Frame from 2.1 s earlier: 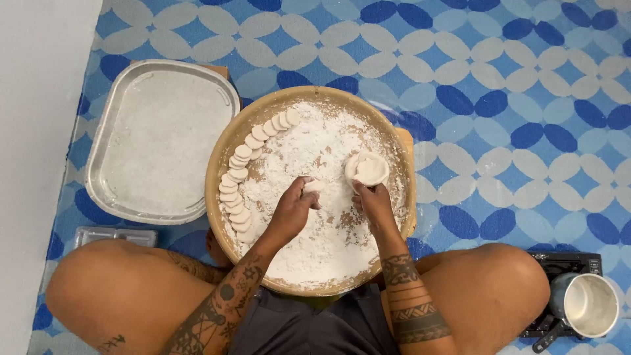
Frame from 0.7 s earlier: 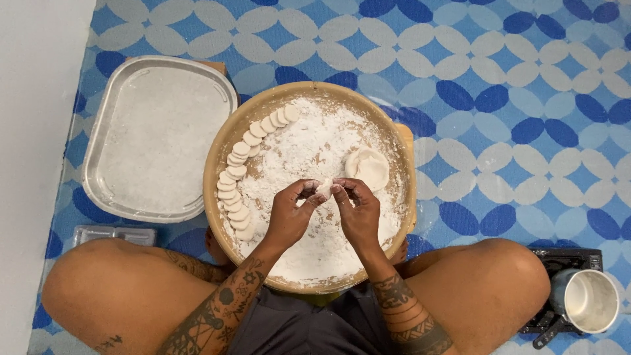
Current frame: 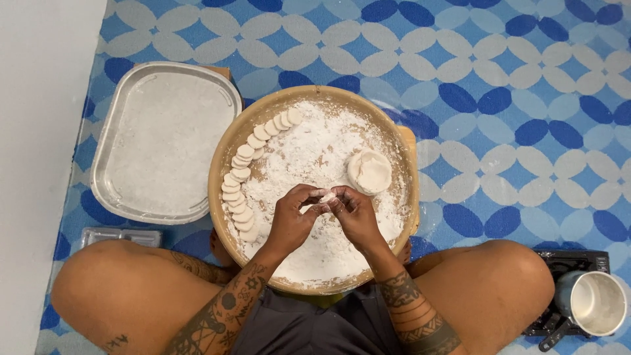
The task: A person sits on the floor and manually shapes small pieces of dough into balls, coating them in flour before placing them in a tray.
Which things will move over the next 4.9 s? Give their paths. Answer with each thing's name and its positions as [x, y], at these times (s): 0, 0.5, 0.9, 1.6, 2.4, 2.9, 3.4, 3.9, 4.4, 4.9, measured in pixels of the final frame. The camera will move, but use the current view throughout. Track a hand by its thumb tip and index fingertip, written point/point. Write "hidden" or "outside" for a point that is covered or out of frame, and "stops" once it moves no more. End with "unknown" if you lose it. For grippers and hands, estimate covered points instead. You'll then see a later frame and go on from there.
left hand: [329, 206]/[326, 191] [322, 194]/[320, 185] [321, 196]/[321, 197] [326, 201]/[321, 182] [326, 198]/[324, 192] [328, 199]/[324, 197] [328, 201]/[330, 195] [334, 211]/[332, 190] [327, 207]/[326, 191] [335, 209]/[333, 185]
right hand: [328, 195]/[325, 195] [324, 199]/[329, 188] [323, 205]/[324, 198] [331, 196]/[334, 181] [328, 196]/[327, 184] [335, 197]/[337, 196] [330, 199]/[330, 186] [334, 192]/[330, 195] [330, 195]/[327, 193] [336, 194]/[335, 190]

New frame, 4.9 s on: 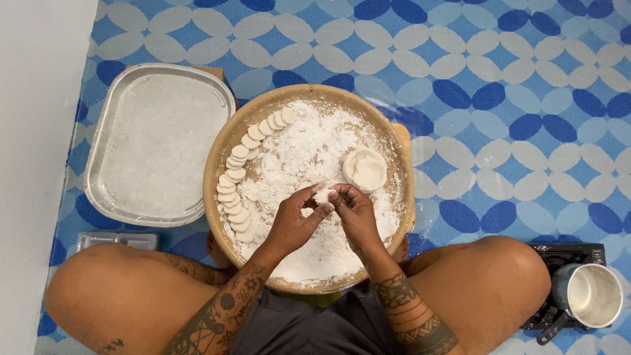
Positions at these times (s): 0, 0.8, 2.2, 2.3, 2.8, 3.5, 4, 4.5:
small dough piece: [324, 195] [323, 187] [324, 193] [325, 198] [322, 198] [325, 202] [308, 190] [319, 197]
left hand: [329, 207]/[327, 183] [320, 196]/[314, 182] [321, 205]/[318, 190] [325, 208]/[322, 191] [324, 204]/[321, 196] [328, 210]/[327, 202] [309, 196]/[300, 191] [312, 195]/[314, 193]
right hand: [331, 192]/[329, 189] [331, 189]/[329, 189] [326, 199]/[327, 193] [325, 200]/[326, 196] [323, 203]/[324, 193] [327, 199]/[325, 200] [309, 205]/[317, 184] [323, 194]/[320, 192]

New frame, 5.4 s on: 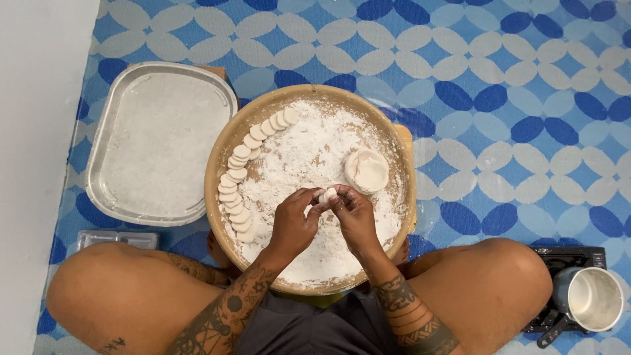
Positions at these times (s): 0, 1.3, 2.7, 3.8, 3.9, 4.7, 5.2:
right hand: [330, 194]/[329, 187] [326, 197]/[325, 186] [335, 197]/[338, 178] [326, 197]/[323, 189] [325, 198]/[322, 189] [332, 204]/[335, 180] [328, 200]/[327, 188]

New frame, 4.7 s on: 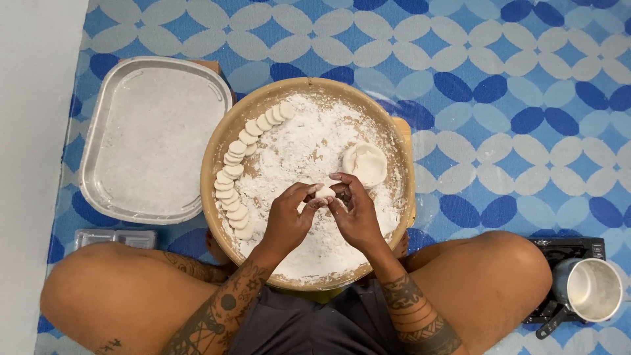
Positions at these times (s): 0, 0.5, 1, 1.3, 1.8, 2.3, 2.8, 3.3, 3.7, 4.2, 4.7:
left hand: [322, 200]/[320, 187] [318, 196]/[316, 187] [314, 195]/[313, 178] [314, 192]/[314, 178] [311, 190]/[311, 182] [306, 190]/[307, 184] [321, 194]/[322, 195] [313, 193]/[320, 202] [319, 193]/[323, 198] [313, 189]/[315, 184] [312, 190]/[315, 188]
right hand: [329, 199]/[332, 175] [325, 195]/[324, 183] [327, 198]/[331, 178] [318, 199]/[322, 183] [320, 193]/[319, 197] [326, 187]/[319, 199] [325, 194]/[325, 205] [329, 189]/[323, 211] [328, 191]/[316, 217] [329, 188]/[323, 194] [324, 192]/[323, 192]

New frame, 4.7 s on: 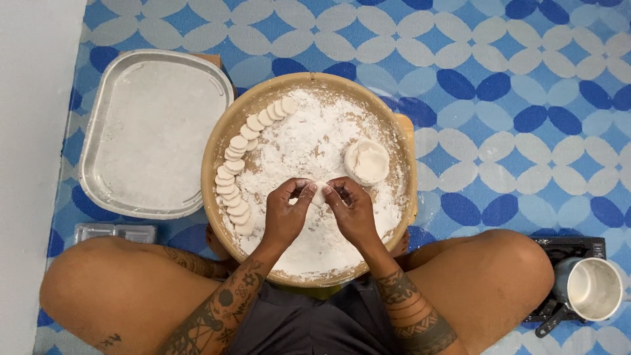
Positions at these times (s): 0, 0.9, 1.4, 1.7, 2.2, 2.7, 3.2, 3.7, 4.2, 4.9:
small dough piece: [319, 190] [323, 184] [323, 185] [323, 183] [322, 185] [327, 180] [323, 183] [324, 183] [286, 160] [241, 142]
left hand: [313, 186]/[317, 185] [324, 192]/[318, 177] [320, 189]/[317, 182] [321, 192]/[314, 178] [324, 191]/[315, 175] [320, 188]/[316, 183] [318, 188]/[314, 186] [317, 186]/[316, 186] [282, 164]/[280, 161] [235, 142]/[227, 140]
right hand: [326, 188]/[325, 189] [330, 181]/[329, 174] [325, 184]/[324, 181] [335, 180]/[332, 177] [321, 187]/[324, 178] [327, 184]/[328, 179] [324, 188]/[323, 185] [325, 184]/[323, 184] [325, 186]/[321, 179] [367, 178]/[375, 166]

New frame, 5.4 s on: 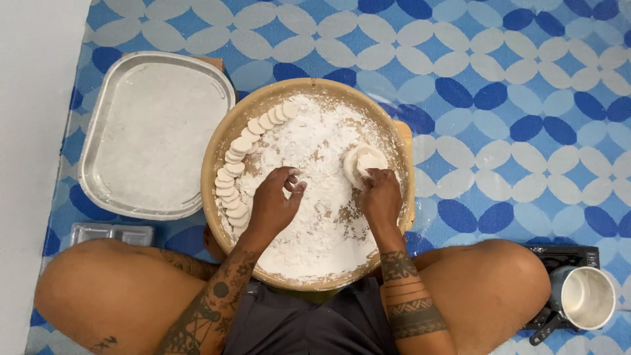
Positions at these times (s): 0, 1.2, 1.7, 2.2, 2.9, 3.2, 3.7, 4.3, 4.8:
thick round dough slab: [370, 164] [329, 191] [328, 192] [327, 193] [333, 200] [327, 211] [328, 206] [329, 215] [368, 167]
left hand: [303, 186]/[299, 174] [311, 196]/[310, 193] [316, 190]/[315, 186] [306, 186]/[311, 183] [309, 201]/[308, 176] [319, 213]/[323, 193] [310, 199]/[317, 188] [296, 183]/[305, 174] [302, 183]/[294, 172]
right hand: [366, 182]/[367, 175] [319, 193]/[325, 180] [323, 189]/[326, 179] [319, 189]/[323, 180] [324, 201]/[328, 189] [317, 209]/[320, 199] [324, 199]/[321, 192] [321, 211]/[320, 206] [371, 176]/[378, 177]

